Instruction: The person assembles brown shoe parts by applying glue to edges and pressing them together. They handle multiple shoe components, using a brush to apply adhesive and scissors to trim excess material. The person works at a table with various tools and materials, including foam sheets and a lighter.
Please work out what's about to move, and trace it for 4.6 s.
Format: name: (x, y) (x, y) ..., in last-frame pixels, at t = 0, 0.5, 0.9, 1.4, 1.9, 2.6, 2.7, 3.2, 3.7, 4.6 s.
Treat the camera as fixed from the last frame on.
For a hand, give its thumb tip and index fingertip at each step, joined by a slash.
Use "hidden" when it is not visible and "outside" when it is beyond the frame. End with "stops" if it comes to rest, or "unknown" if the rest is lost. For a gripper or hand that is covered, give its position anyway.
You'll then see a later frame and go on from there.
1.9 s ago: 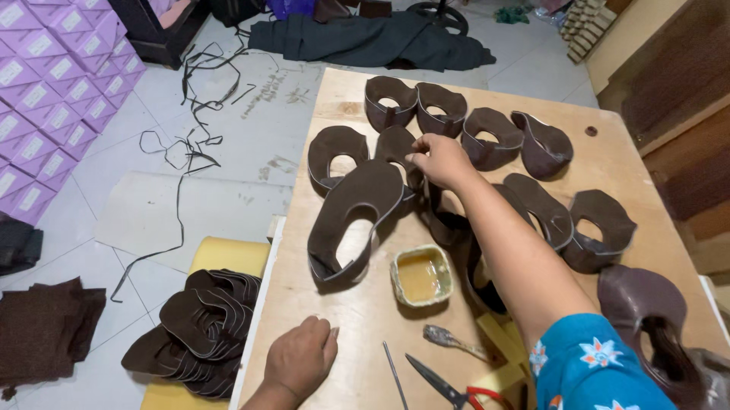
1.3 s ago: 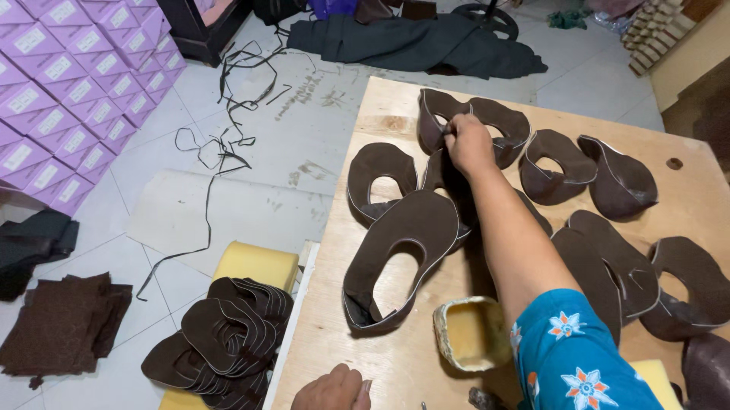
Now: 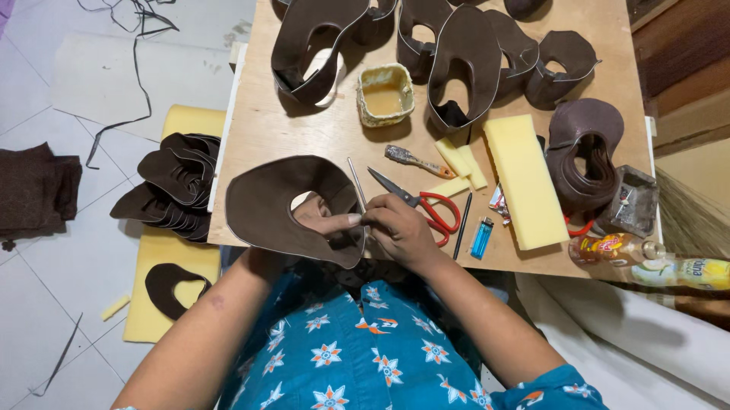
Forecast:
brown leather shoe upper: (294, 210) (288, 207) (282, 197) (290, 198) (298, 180) (303, 180) (303, 178) (308, 172) (304, 191) (306, 198)
glue brush with orange-tipped handle: (417, 163) (417, 163) (414, 167) (414, 168) (405, 144) (412, 85) (422, 80) (349, 166) (350, 183) (358, 199)
left hand: (351, 225)/(351, 227) (324, 204)/(314, 196) (315, 197)/(308, 189) (317, 199)/(311, 186) (326, 189)/(324, 174) (330, 190)/(329, 177) (331, 189)/(328, 178) (333, 183)/(327, 162) (330, 199)/(333, 169) (327, 202)/(328, 171)
right hand: (371, 230)/(367, 219) (410, 179)/(418, 164) (434, 172)/(439, 165) (436, 177)/(443, 164) (403, 149)/(406, 141) (410, 94)/(414, 86) (422, 89)/(426, 78) (351, 174)/(352, 164) (355, 194)/(354, 185) (356, 213)/(357, 205)

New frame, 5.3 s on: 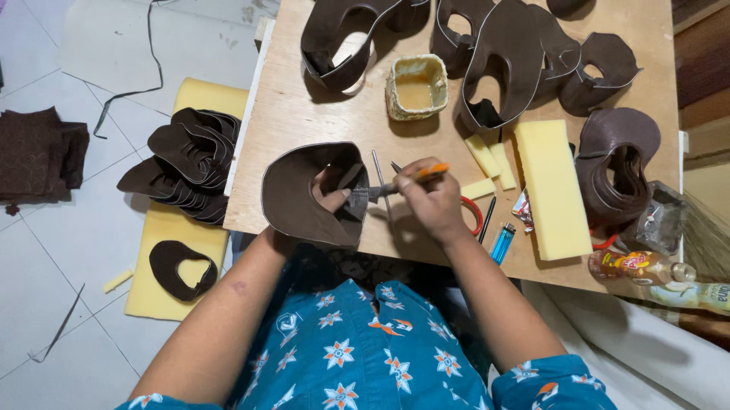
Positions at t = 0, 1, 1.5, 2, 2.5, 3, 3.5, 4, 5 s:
brown leather shoe upper: (316, 194) (310, 188) (308, 191) (320, 220) (304, 208) (315, 198) (316, 199) (323, 196) (323, 201)
glue brush with orange-tipped handle: (401, 183) (453, 128) stops
small yellow foam strip: (482, 156) (479, 151) (366, 193) (358, 192) (360, 196) (371, 191) (368, 183) (367, 175) (364, 172)
left hand: (347, 196)/(347, 163) (342, 186)/(334, 187) (341, 182)/(346, 185) (264, 210)/(267, 209) (353, 191)/(351, 183) (364, 193)/(357, 178) (365, 188)/(360, 170) (370, 184)/(364, 159) (375, 189)/(370, 176)
right hand: (404, 178)/(407, 171) (484, 159)/(495, 148) (365, 191)/(375, 192) (363, 190)/(370, 188) (363, 194)/(370, 188) (365, 180)/(377, 160) (377, 185)/(387, 168) (378, 190)/(386, 182) (373, 172)/(384, 151)

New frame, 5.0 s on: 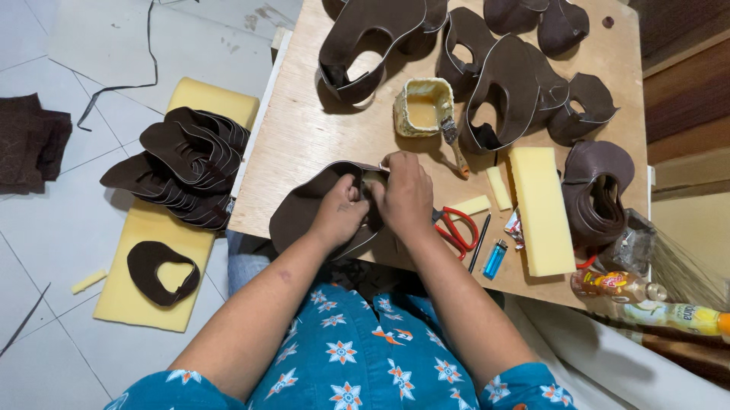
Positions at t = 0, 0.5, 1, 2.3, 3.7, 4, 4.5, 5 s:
left hand: (372, 201)/(368, 188) (367, 186)/(367, 194) (365, 184)/(356, 192) (370, 196)/(359, 197) (357, 194)/(362, 211) (366, 201)/(364, 222) (357, 201)/(353, 225) (357, 194)/(359, 208)
right hand: (374, 184)/(386, 164) (380, 180)/(386, 167) (385, 183)/(393, 171) (380, 174)/(389, 160) (375, 193)/(382, 176) (378, 199)/(381, 182) (375, 199)/(381, 176) (378, 185)/(368, 169)

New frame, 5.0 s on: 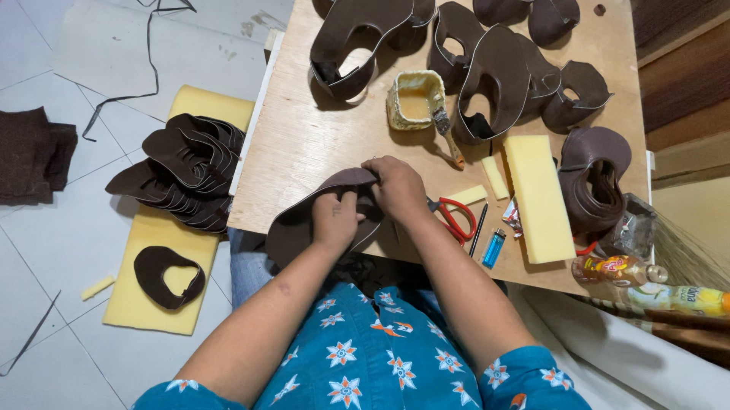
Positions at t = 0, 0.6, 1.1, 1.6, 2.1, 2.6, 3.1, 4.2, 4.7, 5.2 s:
brown leather shoe upper: (322, 216) (318, 213) (324, 215) (345, 230) (356, 251) (354, 259) (360, 258) stops
small yellow foam strip: hidden hidden hidden (364, 185) (364, 200) hidden hidden (365, 212) hidden hidden
left hand: (355, 190)/(358, 205) (358, 187)/(357, 188) (365, 188)/(362, 194) (325, 187)/(334, 159) (328, 219)/(343, 202) (331, 214)/(339, 207) (345, 222)/(351, 213) (340, 224)/(347, 214) (358, 233)/(365, 211) (367, 205)/(372, 192)
right hand: (375, 181)/(365, 166) (366, 175)/(365, 166) (370, 183)/(372, 161) (384, 206)/(389, 162) (387, 212)/(379, 185) (346, 205)/(352, 191) (365, 209)/(365, 184) (377, 226)/(380, 204) (387, 222)/(382, 219) (387, 225)/(380, 218)

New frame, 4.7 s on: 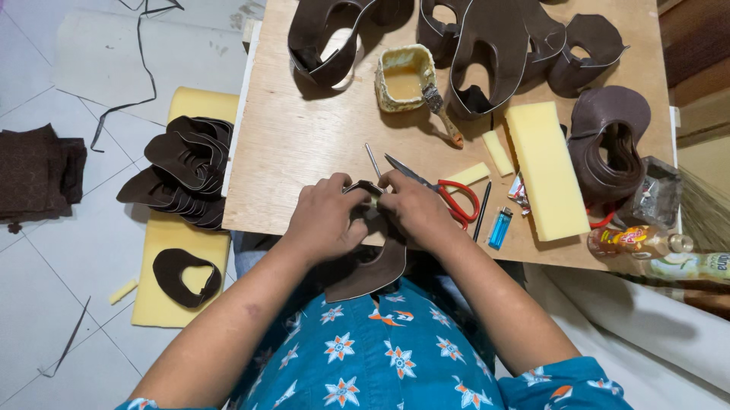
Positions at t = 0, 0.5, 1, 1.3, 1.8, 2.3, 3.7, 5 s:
brown leather shoe upper: (365, 246) (367, 246) (368, 248) (366, 248) (364, 247) (363, 246) (372, 233) (374, 241)
left hand: (359, 223)/(364, 200) (368, 193)/(371, 179) (369, 196)/(374, 189) (372, 203)/(374, 198) (371, 204)/(372, 199) (369, 205)/(373, 197) (363, 198)/(360, 169) (341, 202)/(356, 192)
right hand: (388, 209)/(383, 206) (389, 212)/(382, 205) (393, 219)/(385, 213) (395, 220)/(383, 212) (384, 219)/(381, 211) (385, 219)/(379, 212) (395, 200)/(403, 196) (375, 197)/(375, 170)

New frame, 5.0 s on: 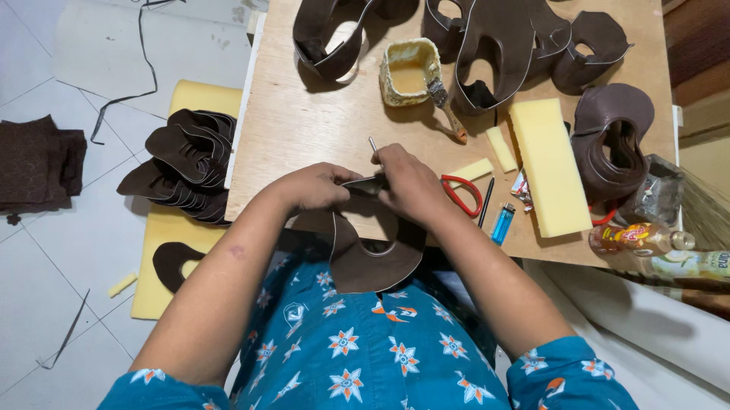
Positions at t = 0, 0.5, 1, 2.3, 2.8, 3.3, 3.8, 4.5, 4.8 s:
brown leather shoe upper: (375, 236) (364, 237) (364, 236) (322, 192) (323, 190) (326, 195) (344, 218) (360, 218) (360, 220)
left hand: (343, 197)/(358, 187) (333, 184)/(342, 186) (334, 188)/(330, 169) (354, 175)/(351, 167) (359, 179)/(353, 169) (364, 180)/(355, 180) (337, 167)/(348, 144) (337, 190)/(348, 151) (348, 186)/(355, 159)
right hand: (377, 192)/(378, 165) (365, 204)/(365, 184) (358, 214)/(357, 190) (369, 167)/(367, 165) (367, 169)/(368, 163) (375, 168)/(376, 149) (371, 162)/(371, 157) (368, 192)/(368, 163) (375, 192)/(369, 171)

